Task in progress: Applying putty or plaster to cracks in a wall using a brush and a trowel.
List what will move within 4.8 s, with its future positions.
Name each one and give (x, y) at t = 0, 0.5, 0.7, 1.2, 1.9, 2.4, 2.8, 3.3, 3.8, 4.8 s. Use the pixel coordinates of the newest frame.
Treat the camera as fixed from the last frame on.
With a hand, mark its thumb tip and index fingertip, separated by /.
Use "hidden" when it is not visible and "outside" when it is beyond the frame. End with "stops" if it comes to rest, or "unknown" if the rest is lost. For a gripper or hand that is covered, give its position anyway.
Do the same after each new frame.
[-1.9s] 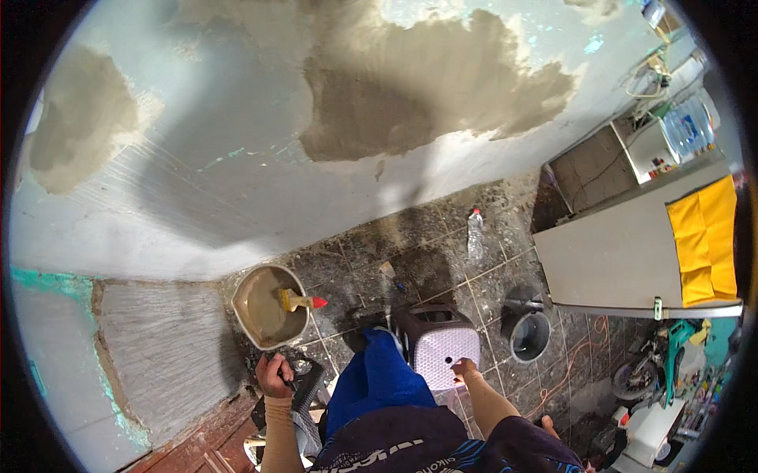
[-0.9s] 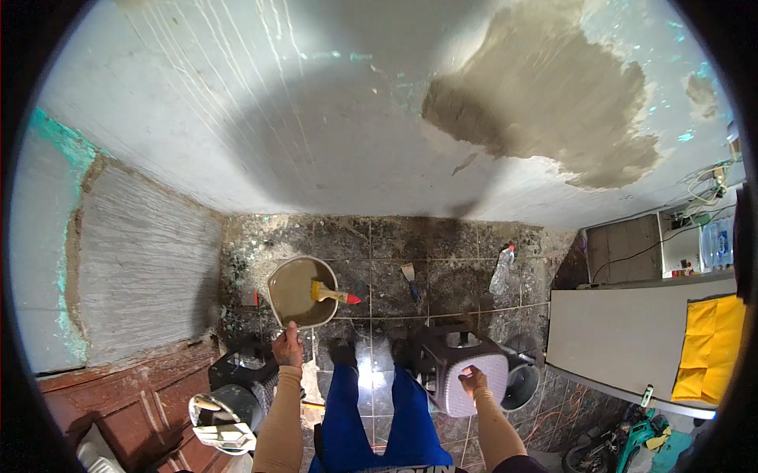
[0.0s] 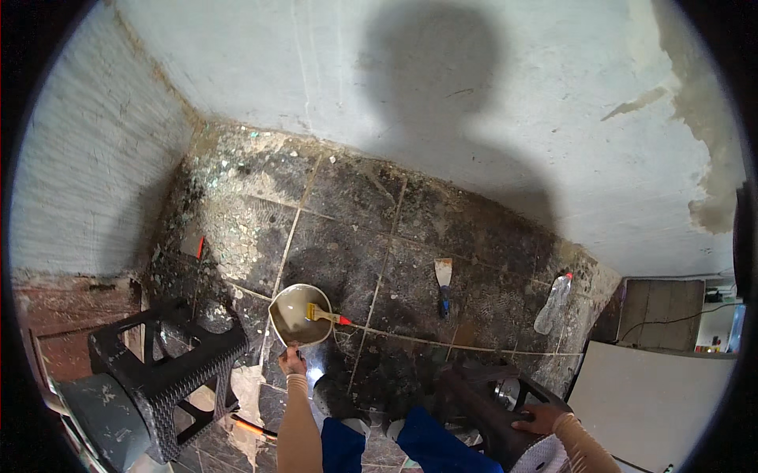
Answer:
beige plastic dipper with yellow brush: (301, 316) (271, 347) (263, 367) (256, 386) (255, 396) stops
purple plastic stool: (503, 420) (503, 409) (501, 391) (340, 273) (188, 251) stops
left hand: (287, 345)/(292, 347) (273, 372)/(278, 375) (275, 387)/(283, 389) (285, 397)/(293, 394) (292, 456)/(289, 453) outside outside outside outside unknown
right hand: (512, 426)/(520, 412) (529, 412)/(536, 407) (542, 395)/(550, 393) (352, 280)/(385, 255) (179, 217)/(181, 183) (201, 279)/(197, 234) (96, 455)/(95, 449) outside/(114, 470) unknown

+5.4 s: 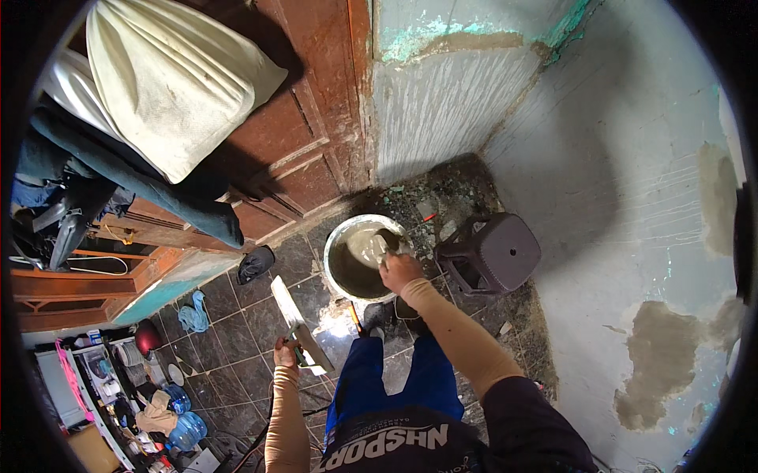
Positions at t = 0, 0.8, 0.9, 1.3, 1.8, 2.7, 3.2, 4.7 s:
rectangular plastering float with green handle: (301, 325) (293, 332) (292, 334) (295, 332) (297, 317) (310, 325) (326, 316) (327, 296)
pointed trowel with wooden handle: (380, 250) (378, 248) (372, 248) (388, 245) (375, 267) (387, 238) (386, 250) (377, 280)
left hand: (296, 341)/(293, 341) (287, 347)/(284, 347) (286, 349)/(283, 349) (288, 347)/(286, 346) (290, 333)/(288, 332) (301, 336)/(301, 338) (312, 319)/(318, 324) (310, 301)/(321, 302)
right hand: (383, 268)/(390, 265) (386, 264)/(392, 258) (386, 265)/(389, 259) (399, 270)/(395, 259) (388, 291)/(390, 283) (393, 259)/(395, 261) (394, 277)/(396, 269) (404, 306)/(400, 301)

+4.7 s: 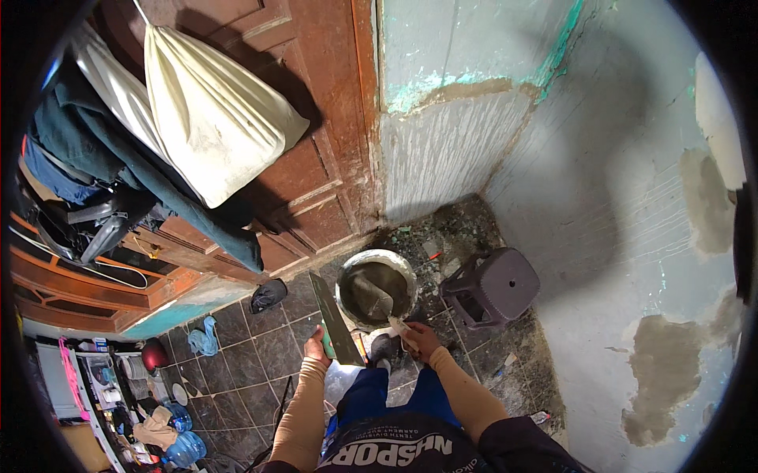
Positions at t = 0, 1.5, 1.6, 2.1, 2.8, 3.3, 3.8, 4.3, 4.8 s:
rectangular plastering float with green handle: (335, 322) (356, 304) (357, 305) (357, 305) (336, 305) (347, 304) (332, 298) (371, 233) (427, 164)
pointed trowel with wooden handle: (381, 307) (394, 325) (395, 326) (406, 329) (404, 312) (404, 304) (391, 303) (406, 305) (406, 305)
left hand: (319, 325)/(330, 327) (351, 291)/(365, 286) (352, 293)/(366, 288) (357, 296)/(365, 286) (339, 302)/(342, 289) (327, 320)/(340, 317) (322, 313)/(334, 308) (368, 248)/(377, 234) (434, 182)/(431, 169)
right hand: (406, 331)/(402, 327) (415, 377)/(416, 357) (418, 377)/(417, 359) (435, 379)/(431, 361) (446, 351)/(436, 336) (412, 322)/(416, 314) (397, 309)/(399, 312) (457, 276)/(445, 268) (489, 207)/(488, 190)

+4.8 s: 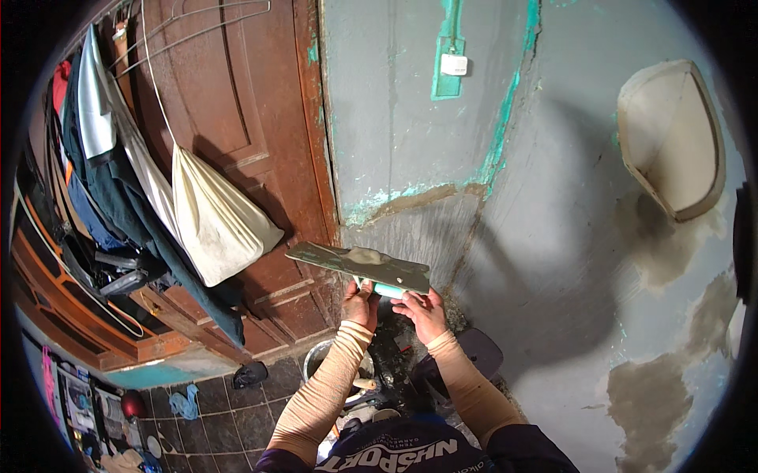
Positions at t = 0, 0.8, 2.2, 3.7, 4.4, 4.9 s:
rectangular plastering float with green handle: (359, 268) (417, 246) (412, 212) (436, 206) (451, 218) (438, 196)
left hand: (366, 281)/(366, 272) (379, 260)/(381, 258) (365, 226)/(371, 227) (317, 287)/(325, 279) (319, 290)/(326, 284) (322, 292)/(328, 285)
right hand: (406, 298)/(406, 285) (460, 252)/(457, 246) (445, 215)/(434, 216) (462, 200)/(458, 206) (479, 213)/(472, 216) (472, 189)/(460, 193)

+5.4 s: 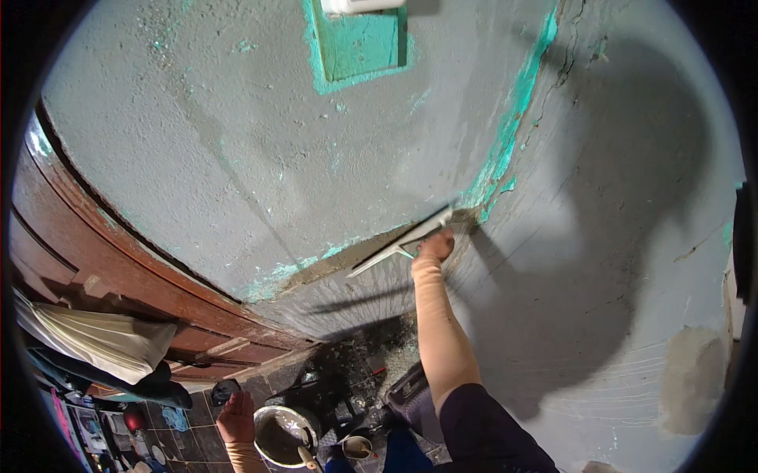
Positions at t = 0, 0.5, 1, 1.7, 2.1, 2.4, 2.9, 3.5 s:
rectangular plastering float with green handle: (400, 242) (388, 262) (344, 258) (325, 376) (252, 435) (235, 448) (224, 445) (212, 439)
left hand: (224, 407)/(231, 397) (232, 399)/(239, 389) (227, 413)/(234, 404) (247, 418)/(257, 408) (199, 446)/(205, 436) (190, 463)/(189, 438) (166, 439)/(181, 428) (160, 441)/(173, 431)
right hand: (447, 229)/(436, 233) (443, 247)/(431, 250) (388, 246)/(378, 249) (382, 367)/(367, 358) (311, 429)/(295, 420) (288, 445)/(274, 435) (268, 454)/(255, 441) (310, 448)/(325, 445)

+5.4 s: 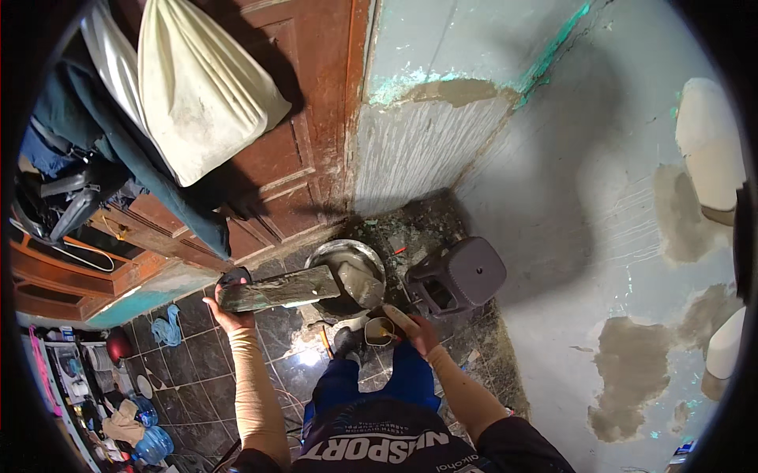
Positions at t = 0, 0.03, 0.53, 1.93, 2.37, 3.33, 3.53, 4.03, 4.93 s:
rectangular plastering float with green handle: (280, 290) (280, 291) (299, 286) (328, 271) (342, 273) (311, 284) (303, 289) (295, 262) (264, 261)
pointed trowel with wooden handle: (371, 293) (372, 292) (372, 288) (385, 264) (390, 252) (388, 252) (398, 236) (397, 274) (407, 267)
left hand: (202, 299)/(222, 283) (204, 299)/(223, 282) (222, 289)/(240, 268) (235, 230)/(271, 213) (237, 213)/(279, 197) (211, 243)/(246, 221) (204, 248)/(238, 225) (197, 250)/(224, 225) (182, 275)/(200, 246)
right hand: (402, 323)/(404, 318) (407, 323)/(408, 319) (427, 332)/(428, 316) (463, 282)/(456, 261) (445, 261)/(438, 241) (446, 266)/(439, 250) (443, 267)/(440, 246) (470, 276)/(455, 259) (468, 278)/(455, 262)

